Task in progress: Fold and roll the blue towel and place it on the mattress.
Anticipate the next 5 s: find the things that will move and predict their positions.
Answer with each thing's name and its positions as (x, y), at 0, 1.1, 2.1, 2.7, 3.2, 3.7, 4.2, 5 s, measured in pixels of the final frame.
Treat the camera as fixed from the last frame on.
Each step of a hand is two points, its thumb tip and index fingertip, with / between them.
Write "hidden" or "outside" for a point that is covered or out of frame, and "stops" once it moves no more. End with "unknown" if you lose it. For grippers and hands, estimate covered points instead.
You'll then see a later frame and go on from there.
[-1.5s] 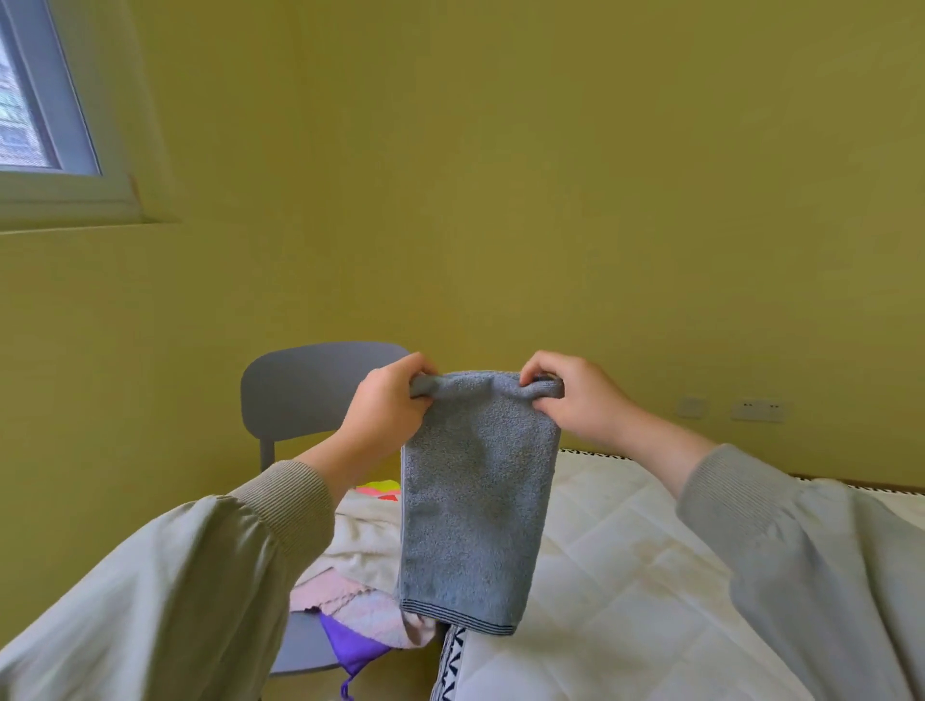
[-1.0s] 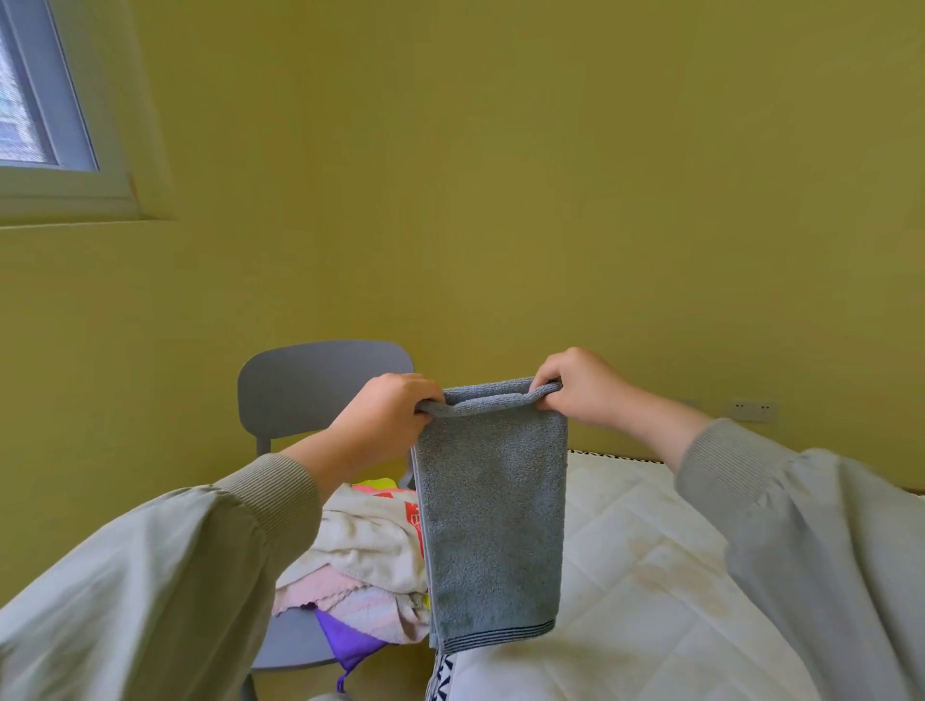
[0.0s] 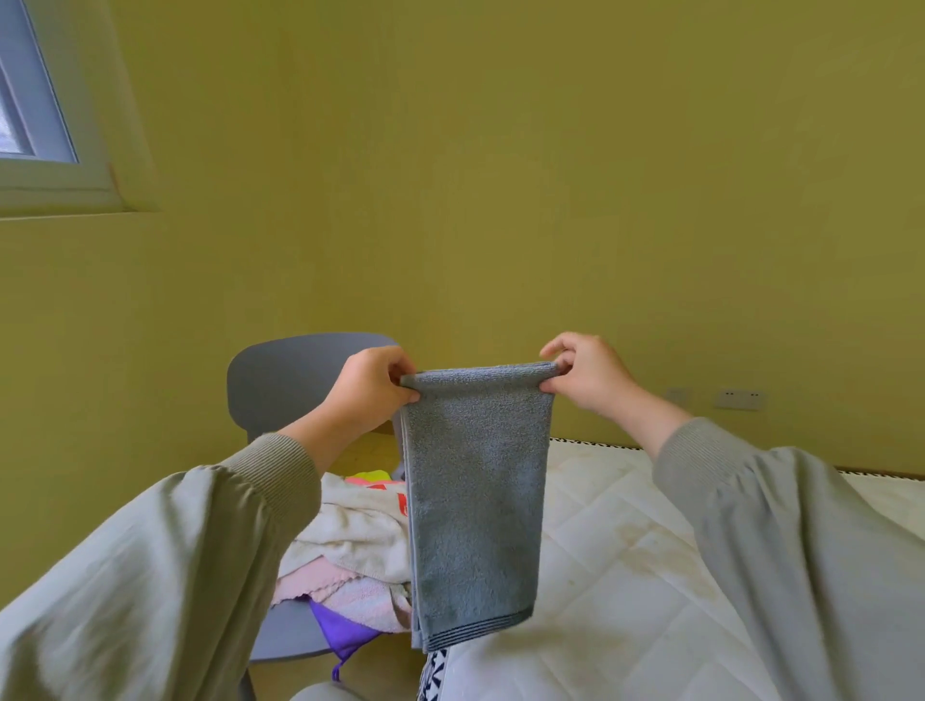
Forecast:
blue towel: (476, 499) (539, 615) (543, 640) (547, 658) (546, 659) (543, 652) (544, 661) (542, 659)
left hand: (412, 395)/(412, 378) (487, 504)/(480, 512) (481, 512)/(481, 526) (488, 560)/(480, 534) (486, 559)/(477, 547) (458, 574)/(478, 562) (469, 604)/(474, 599) (486, 585)/(489, 569)
right hand: (540, 391)/(540, 367) (568, 502)/(571, 505) (554, 511)/(557, 523) (563, 560)/(569, 545) (560, 569)/(559, 549) (578, 579)/(568, 559) (579, 610)/(572, 593) (575, 597)/(559, 571)

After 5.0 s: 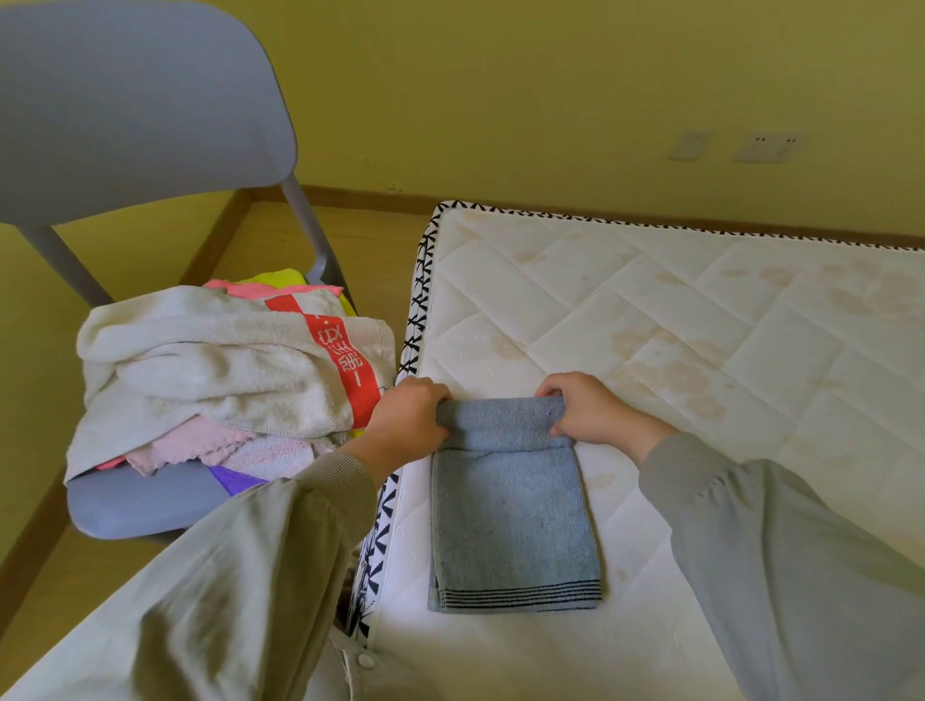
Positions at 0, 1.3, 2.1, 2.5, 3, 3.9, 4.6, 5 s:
blue towel: (510, 502) (507, 493) (494, 439) (499, 459) (495, 461) (517, 381) (523, 222) (504, 238)
left hand: (441, 427)/(445, 404) (449, 474)/(440, 439) (400, 460)/(432, 424) (489, 459)/(467, 447) (469, 475)/(459, 428) (458, 369)/(454, 356) (456, 329)/(442, 297) (455, 332)/(442, 300)
right hand: (555, 431)/(536, 400) (546, 468)/(537, 432) (555, 446)/(538, 412) (512, 423)/(527, 443) (510, 449)/(521, 434) (561, 385)/(545, 377) (541, 249)/(538, 251) (499, 269)/(486, 294)

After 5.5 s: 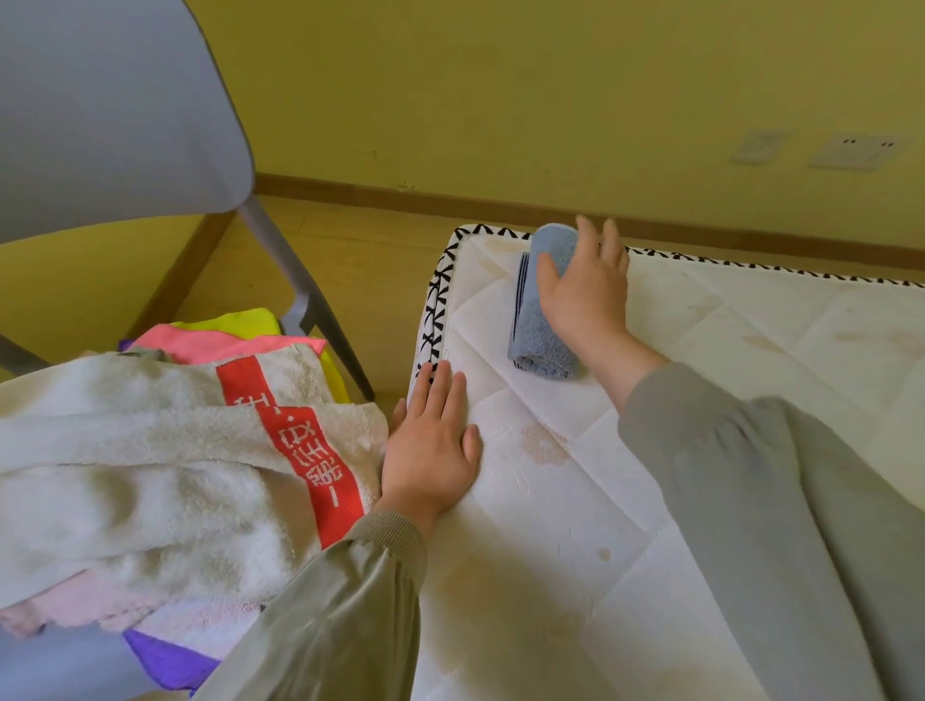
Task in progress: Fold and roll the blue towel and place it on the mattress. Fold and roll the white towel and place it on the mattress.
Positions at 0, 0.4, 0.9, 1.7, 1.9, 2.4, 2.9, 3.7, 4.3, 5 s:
white towel with red stripe: (176, 474) (176, 474) (176, 474) (176, 474) (151, 473) (39, 478) hidden hidden hidden hidden
left hand: (469, 419)/(454, 368) (470, 418)/(455, 367) (472, 416)/(455, 367) (246, 465)/(241, 394) (184, 457)/(205, 441) outside unknown
right hand: (546, 250)/(585, 214) (504, 296)/(530, 253) (499, 299)/(524, 251) (366, 410)/(381, 359) (296, 475)/(329, 396) (77, 409)/(80, 430) unknown

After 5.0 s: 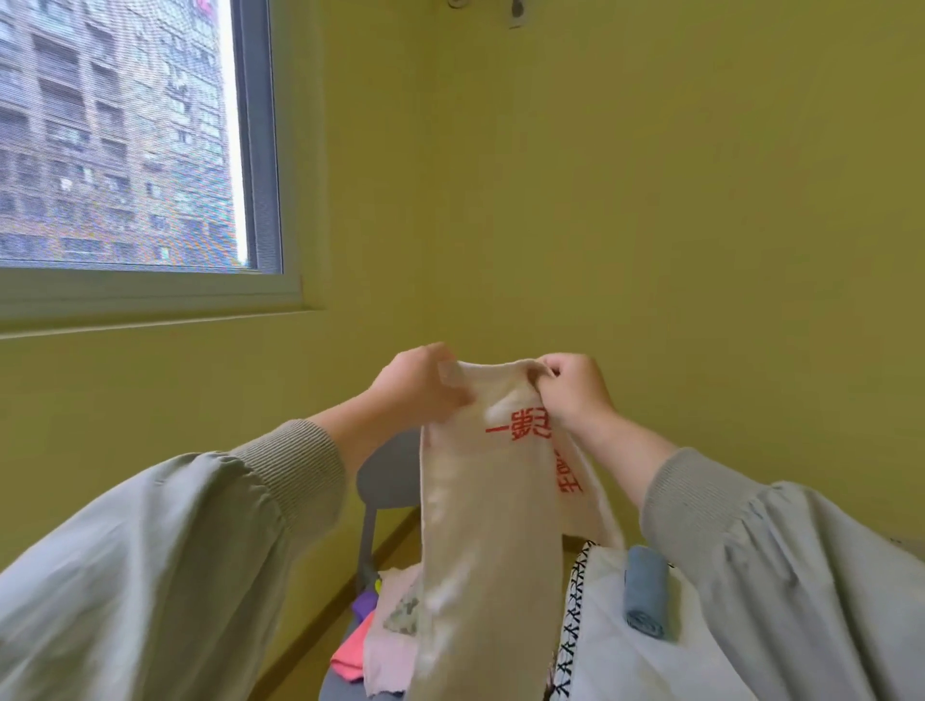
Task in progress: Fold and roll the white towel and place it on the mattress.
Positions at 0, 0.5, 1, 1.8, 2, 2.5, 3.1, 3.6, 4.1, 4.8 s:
white towel with red stripe: (491, 542) (502, 539) (501, 534) (528, 498) (571, 446) (713, 452) (659, 572) (637, 658) (648, 605) outside
left hand: (469, 390)/(455, 360) (462, 353)/(454, 375) (409, 320)/(404, 349) (469, 285)/(478, 265) (490, 208)/(503, 187) (533, 204)/(553, 193) (567, 376)/(570, 385) (561, 491)/(565, 490) (565, 451)/(574, 454) outside
right hand: (535, 372)/(528, 388) (508, 377)/(517, 387) (612, 374)/(591, 371) (621, 238)/(621, 256) (668, 138)/(667, 164) (859, 106)/(854, 136) (764, 392)/(779, 408) (698, 521)/(690, 531) (716, 457)/(712, 460) outside

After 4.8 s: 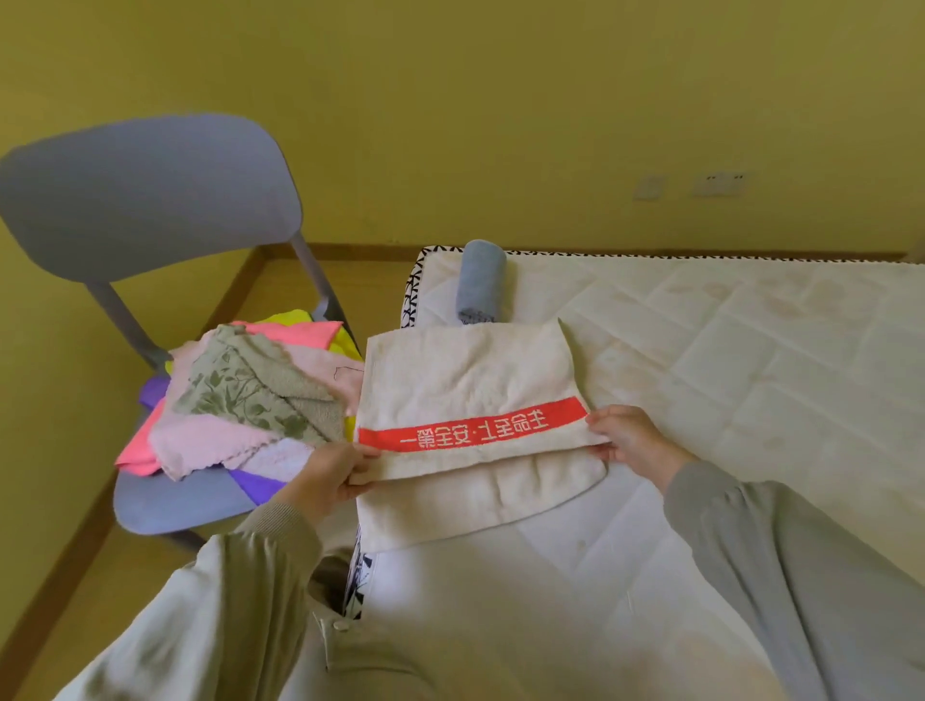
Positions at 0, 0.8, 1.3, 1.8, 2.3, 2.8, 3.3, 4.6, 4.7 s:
white towel with red stripe: (474, 419) (473, 430) (475, 424) (471, 425) (470, 428) (470, 385) (399, 366) (335, 366) (322, 358)
left hand: (360, 464)/(379, 454) (352, 527)/(381, 522) (447, 522)/(439, 497) (424, 527)/(428, 531) (451, 526)/(450, 511) (402, 417)/(424, 397) (331, 236)/(295, 243) (116, 217)/(125, 227) (124, 220)/(142, 215)
right hand: (592, 429)/(587, 421) (600, 466)/(585, 469) (532, 516)/(535, 505) (522, 506)/(520, 491) (547, 541)/(544, 525) (526, 394)/(516, 381) (495, 229)/(522, 229) (498, 99)/(475, 83) (506, 120)/(466, 102)

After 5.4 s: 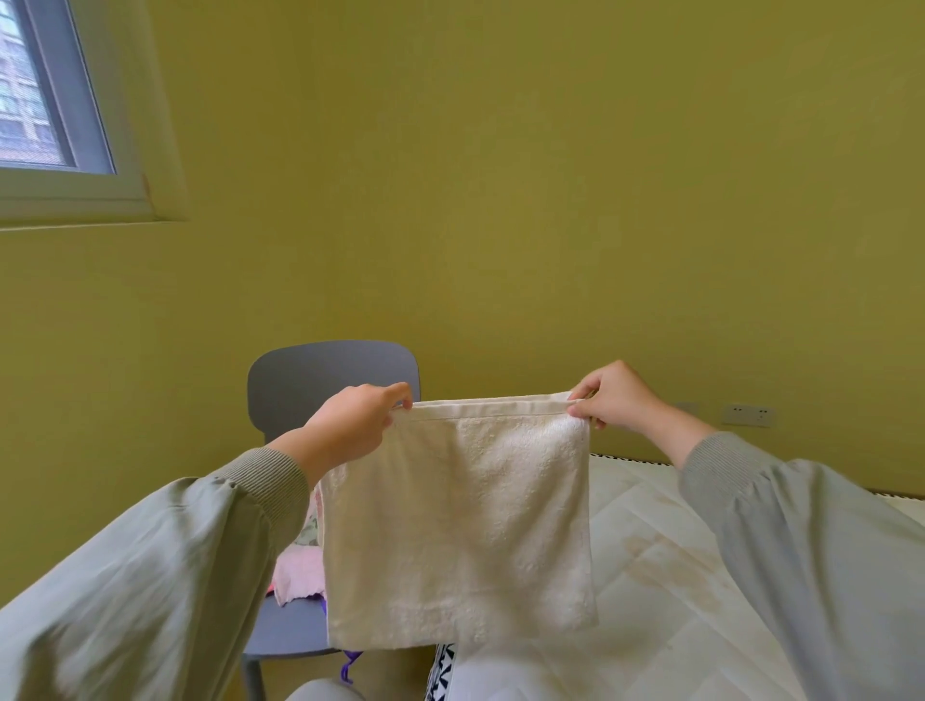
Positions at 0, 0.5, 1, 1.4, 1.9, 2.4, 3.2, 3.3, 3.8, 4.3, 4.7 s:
white towel with red stripe: (457, 520) (449, 517) (468, 501) (468, 510) (502, 527) (477, 524) (450, 476) (449, 472) (523, 541) (536, 561) (545, 535)
left hand: (382, 409)/(403, 401) (379, 414)/(409, 409) (379, 400)/(396, 402) (388, 443)/(369, 450) (475, 422)/(465, 433) (460, 387)/(458, 400) (352, 351)/(354, 377) (349, 350)/(355, 376) (413, 409)/(410, 421) (461, 463)/(465, 468) (461, 450)/(464, 466)
right hand: (572, 412)/(573, 407) (573, 425)/(569, 433) (574, 382)/(574, 380) (566, 367)/(570, 378) (483, 387)/(481, 377) (476, 401)/(478, 411) (562, 410)/(571, 423) (561, 393)/(575, 404) (621, 412)/(629, 419) (621, 478)/(622, 489) (622, 471)/(620, 478)

